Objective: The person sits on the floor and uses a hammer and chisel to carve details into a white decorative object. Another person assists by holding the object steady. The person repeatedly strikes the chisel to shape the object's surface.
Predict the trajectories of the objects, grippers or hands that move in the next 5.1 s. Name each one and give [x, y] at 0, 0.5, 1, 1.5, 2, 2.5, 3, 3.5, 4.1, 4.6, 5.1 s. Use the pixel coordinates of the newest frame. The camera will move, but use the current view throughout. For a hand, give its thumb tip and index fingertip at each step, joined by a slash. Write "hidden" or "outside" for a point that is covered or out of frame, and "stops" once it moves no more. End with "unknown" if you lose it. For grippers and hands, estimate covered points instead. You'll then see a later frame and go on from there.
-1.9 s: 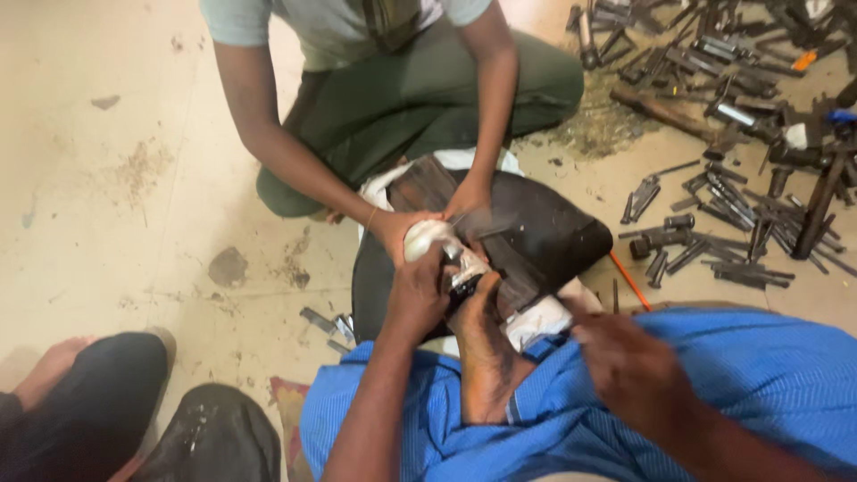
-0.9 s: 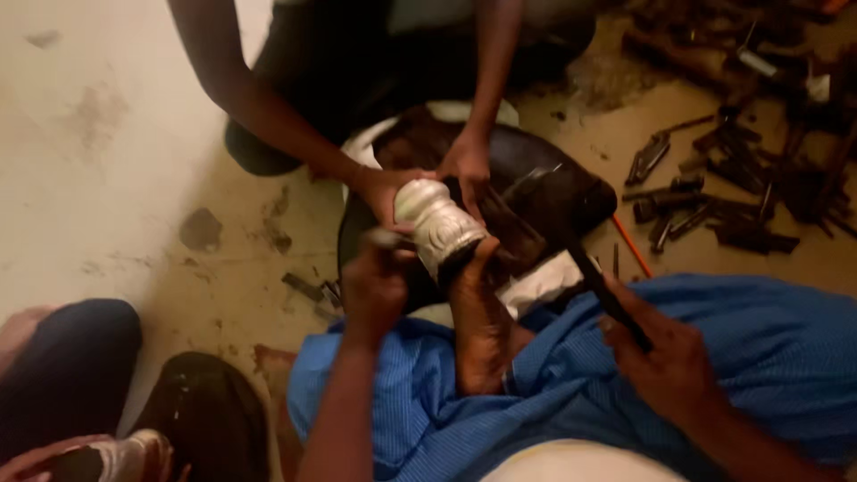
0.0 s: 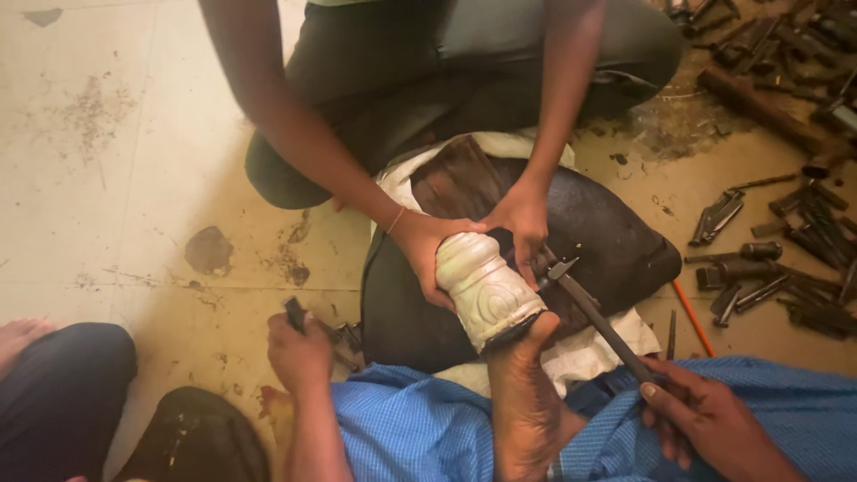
hammer with dark handle: [605, 328] [601, 317] [610, 305] [614, 299] [609, 305] [614, 319] [616, 317] [614, 317] [611, 314] [613, 328] [649, 333]
thick steel chisel: [296, 315] [290, 334] [300, 342] stops
slim steel chisel: hidden hidden hidden hidden hidden hidden hidden [351, 330] [341, 321] [419, 303] [430, 254]
left hand: [310, 315]/[291, 321] [302, 335]/[282, 342] [253, 361]/[225, 362] [361, 331]/[361, 312] [331, 312]/[342, 299] [358, 327]/[366, 316] [364, 328]/[366, 319] [337, 315]/[332, 309] [350, 312]/[347, 296] [419, 298]/[417, 288] [448, 266]/[441, 251]
right hand: [643, 388]/[641, 366] [640, 379]/[633, 355] [649, 362]/[651, 340] [653, 360]/[656, 338] [648, 365]/[650, 342] [650, 375]/[647, 350] [648, 373]/[644, 347] [649, 373]/[645, 349] [643, 373]/[638, 348] [637, 375]/[626, 354] [672, 399]/[662, 359]

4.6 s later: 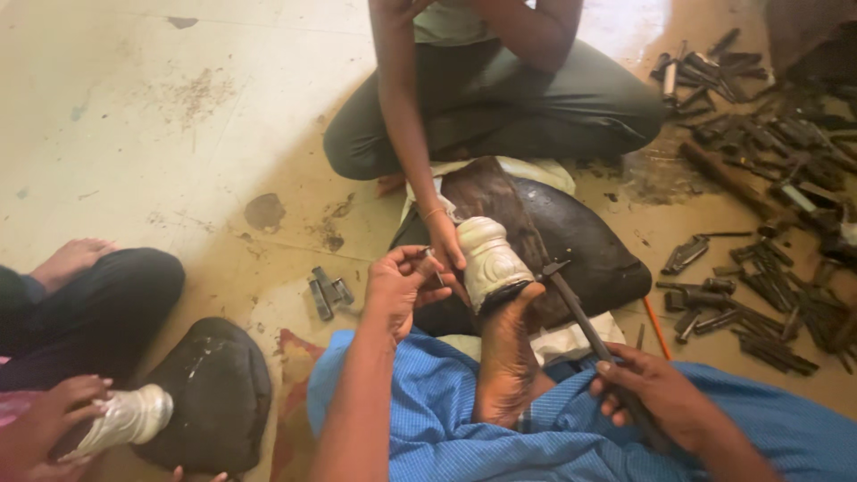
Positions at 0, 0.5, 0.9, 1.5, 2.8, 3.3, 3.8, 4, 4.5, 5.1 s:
hammer with dark handle: [587, 325] [614, 325] [595, 295] [569, 252] [604, 282] [588, 293] [642, 270] [620, 291] [598, 316] [601, 328]
slim steel chisel: [431, 264] [447, 227] [495, 234] [496, 239] [510, 244] [515, 248] [522, 253] [524, 255] [527, 264] [533, 271]
left hand: [432, 259]/[431, 254] [459, 240]/[456, 228] [506, 246]/[504, 238] [504, 248]/[505, 238] [510, 256]/[513, 241] [504, 255]/[516, 240] [505, 258]/[520, 244] [509, 259]/[522, 248] [512, 267]/[524, 258] [519, 275]/[530, 268]
right hand: [602, 364]/[596, 353] [626, 378]/[624, 352] [623, 362]/[629, 315] [621, 319]/[616, 268] [635, 346]/[636, 299] [631, 358]/[640, 314] [638, 364]/[651, 322] [639, 370]/[647, 334] [634, 387]/[645, 351] [630, 403]/[643, 371]

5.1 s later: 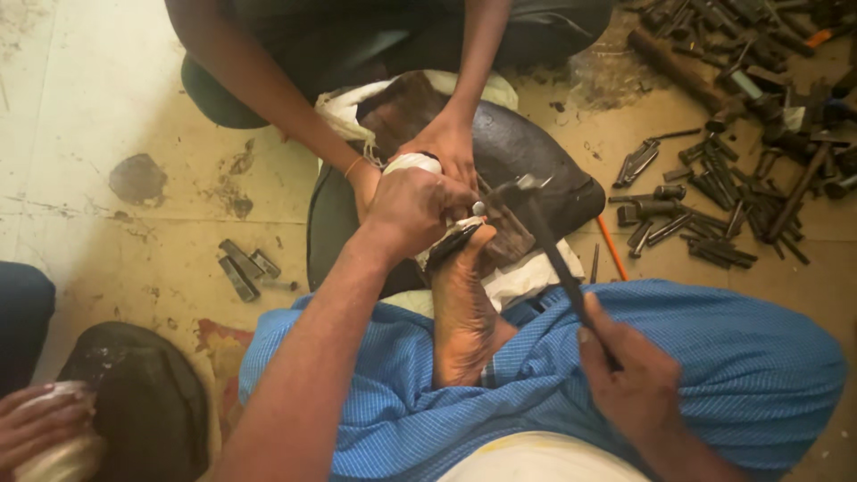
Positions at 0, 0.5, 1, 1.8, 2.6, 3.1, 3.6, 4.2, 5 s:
hammer with dark handle: [556, 261] [555, 272] [562, 264] [540, 236] [461, 206] [448, 167] [455, 193] [483, 234] [515, 258]
slim steel chisel: [477, 209] [477, 214] [370, 191] [411, 188] [406, 205] [408, 199] [406, 206] [410, 211] [420, 219]
left hand: [461, 215]/[472, 205] [464, 219]/[470, 215] [376, 200]/[381, 183] [427, 193]/[419, 171] [417, 204]/[392, 175] [429, 195]/[399, 163] [421, 203]/[398, 172] [418, 211]/[402, 183] [432, 223]/[416, 195]
right hand: [591, 336]/[603, 302] [584, 344]/[596, 312] [584, 327]/[586, 291] [596, 316]/[591, 263] [595, 264]/[528, 209] [581, 258]/[532, 204] [591, 267]/[541, 206] [610, 313]/[572, 267] [602, 333]/[591, 295]

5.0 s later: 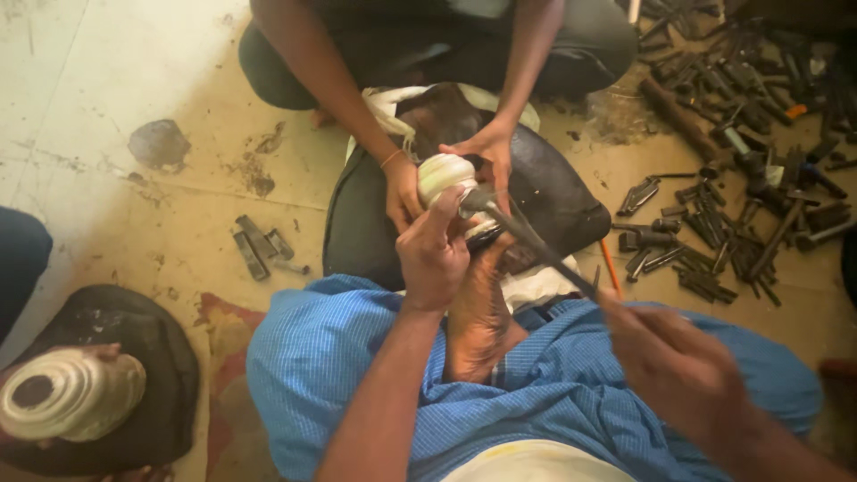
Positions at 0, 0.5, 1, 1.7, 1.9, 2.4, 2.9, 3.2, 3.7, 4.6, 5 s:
hammer with dark handle: [546, 254] [569, 274] [569, 281] [591, 278] [569, 304] [558, 332] [553, 312] [551, 301] [556, 286] [580, 288] [603, 270]
slim steel chisel: [463, 208] [473, 216] [480, 219] [349, 191] [301, 224] [324, 222] [313, 227] stops
small steel chisel: [292, 266] [292, 266] [292, 266] [292, 266] [292, 266] [292, 266] [292, 266] [292, 266] [292, 266] [463, 177] [474, 185]
left hand: [466, 216]/[461, 186] [469, 224]/[470, 192] [470, 230]/[477, 195] [362, 197]/[347, 188] [310, 217]/[295, 209] [317, 219]/[308, 213] [312, 234]/[310, 225] [301, 218]/[297, 207] [249, 264]/[245, 238] [464, 191]/[460, 172] [470, 197]/[471, 177]
right hand: [623, 330]/[619, 292] [607, 340]/[614, 311] [607, 341]/[609, 317] [608, 355]/[613, 319] [595, 364]/[591, 340] [592, 394]/[580, 357] [585, 366]/[582, 346] [586, 358]/[578, 332] [588, 332]/[586, 307] [595, 341]/[587, 314] [619, 338]/[612, 297]

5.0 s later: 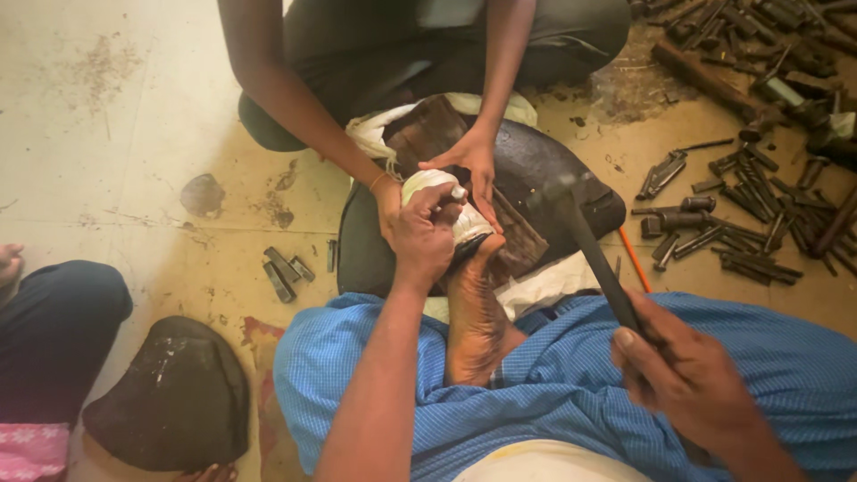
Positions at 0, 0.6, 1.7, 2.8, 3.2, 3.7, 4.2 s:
hammer with dark handle: [600, 265] [542, 237] [651, 244] [611, 281] [618, 244] [678, 202] [558, 248]
small steel chisel: [454, 195] [462, 200] [474, 211] [482, 224] [423, 175] [466, 202] [469, 203]
left hand: [457, 206]/[454, 187] [460, 211]/[463, 192] [465, 215]/[473, 199] [466, 227]/[483, 215] [429, 191]/[433, 178] [464, 213]/[465, 194] [467, 215]/[470, 198]
right hand: [620, 338]/[615, 292] [587, 299]/[582, 265] [600, 331]/[614, 285] [598, 348]/[611, 316] [613, 328]/[631, 287] [612, 305]/[636, 253] [591, 318]/[599, 274]

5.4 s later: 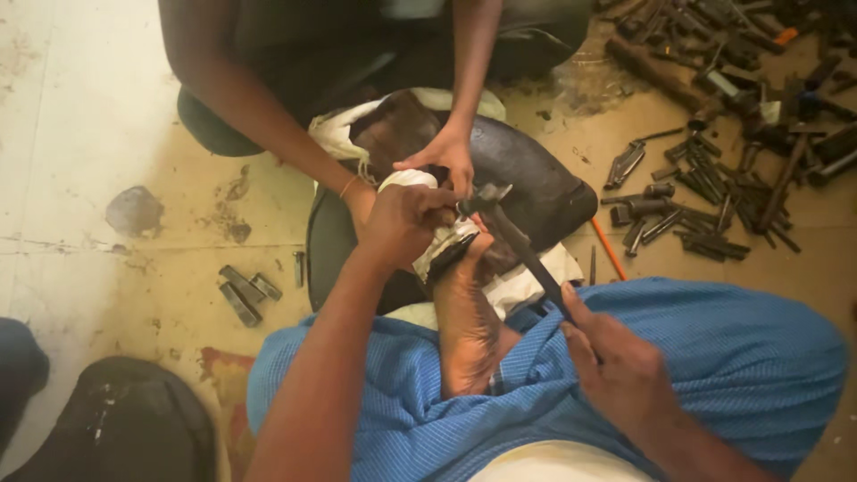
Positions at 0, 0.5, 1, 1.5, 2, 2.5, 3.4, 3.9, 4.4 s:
hammer with dark handle: [530, 261] [565, 267] [663, 269] [568, 184] [561, 225] [516, 189] [503, 188] [479, 228] [527, 222]
small steel chisel: [459, 209] [465, 216] [333, 200] [340, 280] [416, 189] [422, 190] [414, 201] [413, 206] [412, 220]
left hand: [450, 218]/[457, 204] [446, 223]/[464, 209] [359, 215]/[359, 199] [367, 274]/[358, 261] [425, 201]/[423, 185] [431, 202]/[427, 186] [423, 211]/[422, 194] [421, 218]/[420, 202] [421, 225]/[415, 209]
right hand: [584, 334]/[595, 293] [584, 339]/[592, 304] [637, 333]/[662, 293] [546, 221]/[544, 213] [583, 280]/[586, 226] [566, 266]/[556, 208] [567, 272]/[552, 220] [565, 292]/[547, 242] [567, 288]/[555, 244]

